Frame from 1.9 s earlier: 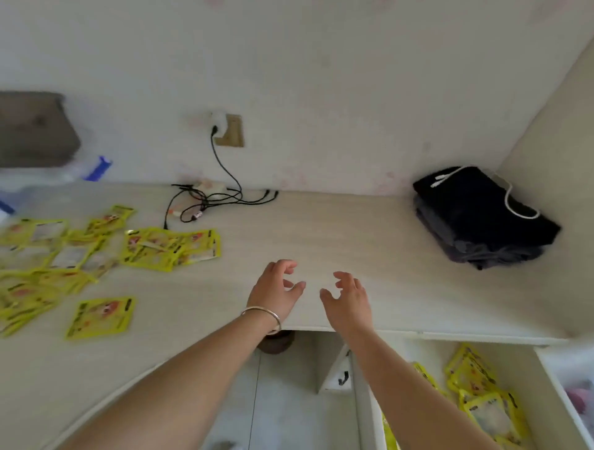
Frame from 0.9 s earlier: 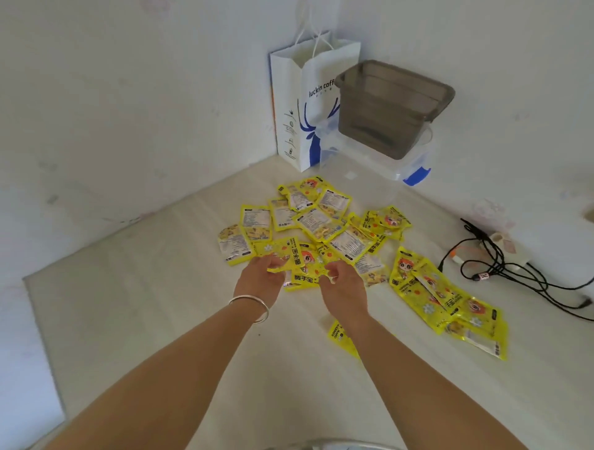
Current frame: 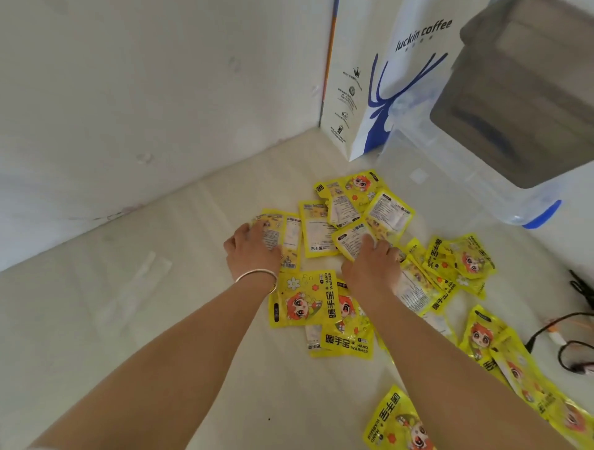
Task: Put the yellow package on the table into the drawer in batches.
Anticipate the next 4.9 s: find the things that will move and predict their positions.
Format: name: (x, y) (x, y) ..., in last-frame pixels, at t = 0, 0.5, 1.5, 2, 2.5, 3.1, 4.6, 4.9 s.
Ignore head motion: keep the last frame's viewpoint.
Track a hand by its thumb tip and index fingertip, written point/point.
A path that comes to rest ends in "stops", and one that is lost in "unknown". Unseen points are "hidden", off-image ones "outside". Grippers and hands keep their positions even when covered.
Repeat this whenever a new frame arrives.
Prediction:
bunch of yellow packets: (277, 237) (282, 232) (331, 288) outside outside outside outside outside
bunch of yellow packets: (359, 242) (376, 236) (403, 304) outside outside outside outside outside
left hand: (276, 244)/(260, 218) (298, 241)/(270, 238) (348, 295)/(334, 285) outside outside outside outside outside
right hand: (350, 260)/(370, 236) (385, 260)/(379, 222) (413, 303)/(398, 305) outside outside outside outside outside

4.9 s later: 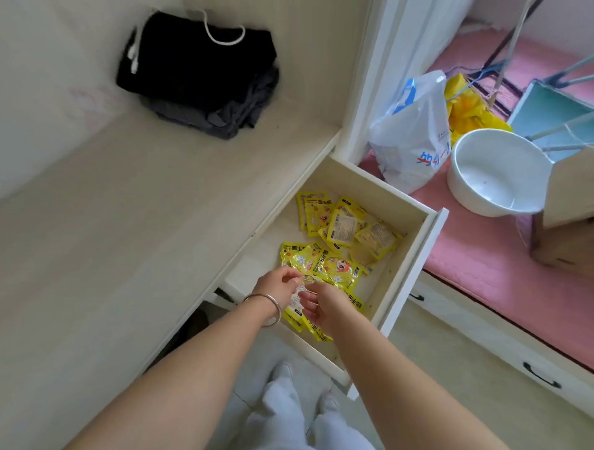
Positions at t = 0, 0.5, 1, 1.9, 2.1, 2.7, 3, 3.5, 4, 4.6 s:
left hand: (297, 281)/(304, 278) (152, 357)/(143, 335) outside outside outside outside outside outside outside unknown
right hand: (307, 289)/(304, 289) (149, 337)/(147, 337) outside outside outside outside outside outside outside outside

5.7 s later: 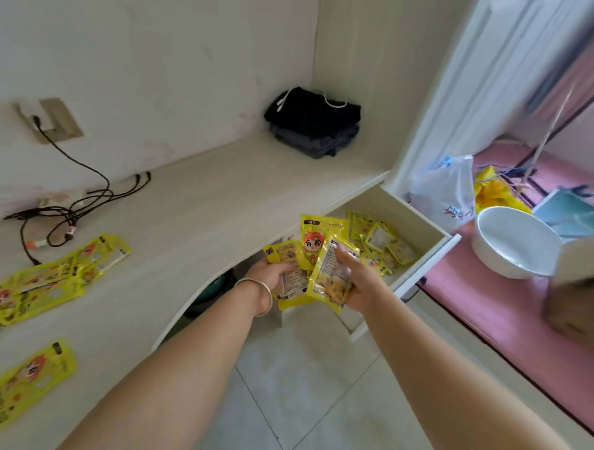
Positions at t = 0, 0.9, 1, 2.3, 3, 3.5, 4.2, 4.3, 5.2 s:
bunch of yellow packets: (291, 273) (347, 245) (350, 254) hidden hidden hidden hidden hidden hidden
bunch of yellow packets: (329, 264) (373, 253) (374, 263) hidden hidden hidden hidden hidden hidden
bunch of yellow packets: (30, 293) (30, 293) (30, 293) (30, 293) (30, 293) (30, 293) (22, 299) (24, 298) outside
bunch of yellow packets: (53, 273) (53, 273) (53, 273) (53, 273) (53, 273) (53, 273) (46, 281) (47, 282) outside
left hand: (298, 267)/(295, 263) (366, 243)/(347, 243) (364, 253)/(343, 246) (322, 221)/(319, 211) (47, 307)/(31, 298) outside (5, 297)/outside (9, 293)/(14, 303) outside
right hand: (332, 250)/(324, 258) (370, 247)/(374, 256) (372, 256)/(376, 265) (332, 220)/(334, 211) (102, 282)/(98, 271) (48, 299)/(41, 290) (60, 288)/(51, 276) (73, 296)/(62, 286) outside

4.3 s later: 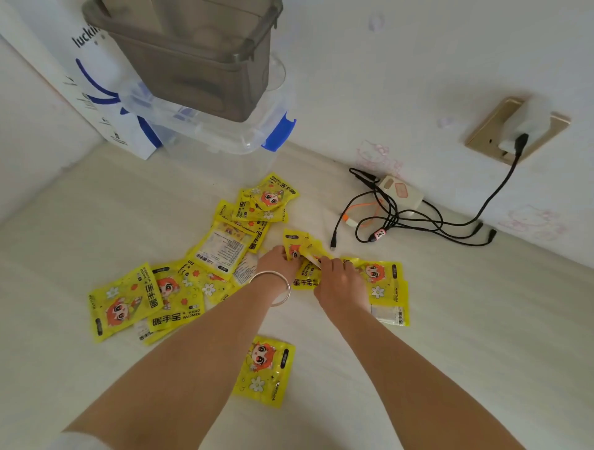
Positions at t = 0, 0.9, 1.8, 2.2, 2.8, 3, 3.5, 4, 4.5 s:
bunch of yellow packets: (299, 255) (229, 264) (243, 253) (274, 252) outside outside outside outside outside
bunch of yellow packets: (322, 262) (276, 273) (271, 274) (312, 273) outside outside outside outside outside
left hand: (300, 254)/(293, 261) (221, 257)/(211, 261) (247, 256)/(236, 246) (284, 255)/(273, 217) outside outside outside outside outside
right hand: (325, 302)/(327, 281) (265, 269)/(269, 263) (263, 269)/(263, 261) (304, 270)/(311, 264) outside outside outside outside outside

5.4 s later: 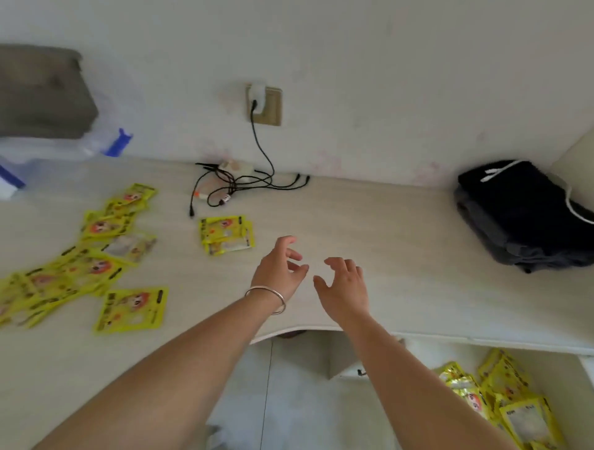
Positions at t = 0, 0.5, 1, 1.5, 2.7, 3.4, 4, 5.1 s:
yellow hand warmer packet: (132, 309) (132, 309) (142, 307) (135, 264) (163, 233) (393, 310) (472, 405) (459, 403)
bunch of yellow packets: (226, 234) (226, 234) (221, 231) (208, 235) (203, 239) (413, 351) outside (492, 447)
left hand: (308, 263)/(297, 239) (159, 264)/(151, 244) (146, 311)/(149, 279) (141, 257)/(133, 273) (169, 224)/(165, 229) (406, 317)/(400, 320) (487, 417)/(461, 399) (459, 385)/(461, 367)
right hand: (317, 272)/(325, 256) (215, 260)/(219, 238) (232, 251)/(216, 220) (207, 237)/(202, 231) (197, 229)/(201, 233) (417, 341)/(416, 343) (507, 442)/(511, 449) (479, 385)/(483, 373)

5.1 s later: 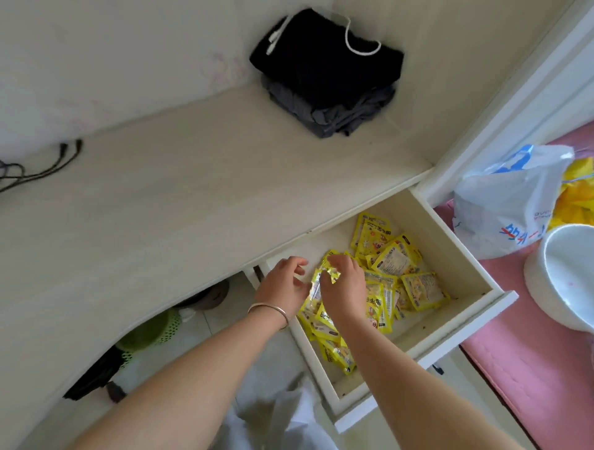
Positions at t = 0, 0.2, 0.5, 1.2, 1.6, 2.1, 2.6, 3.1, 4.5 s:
bunch of yellow packets: outside outside outside outside outside outside outside outside (344, 283)
bunch of yellow packets: outside outside outside outside outside outside outside outside (383, 313)
left hand: (308, 282)/(308, 263) (239, 275)/(240, 256) (37, 319)/(29, 293) outside outside outside outside outside (350, 271)/(341, 260)
right hand: (325, 271)/(328, 258) (266, 261)/(268, 244) (75, 295)/(74, 277) outside outside outside outside outside (381, 292)/(378, 306)

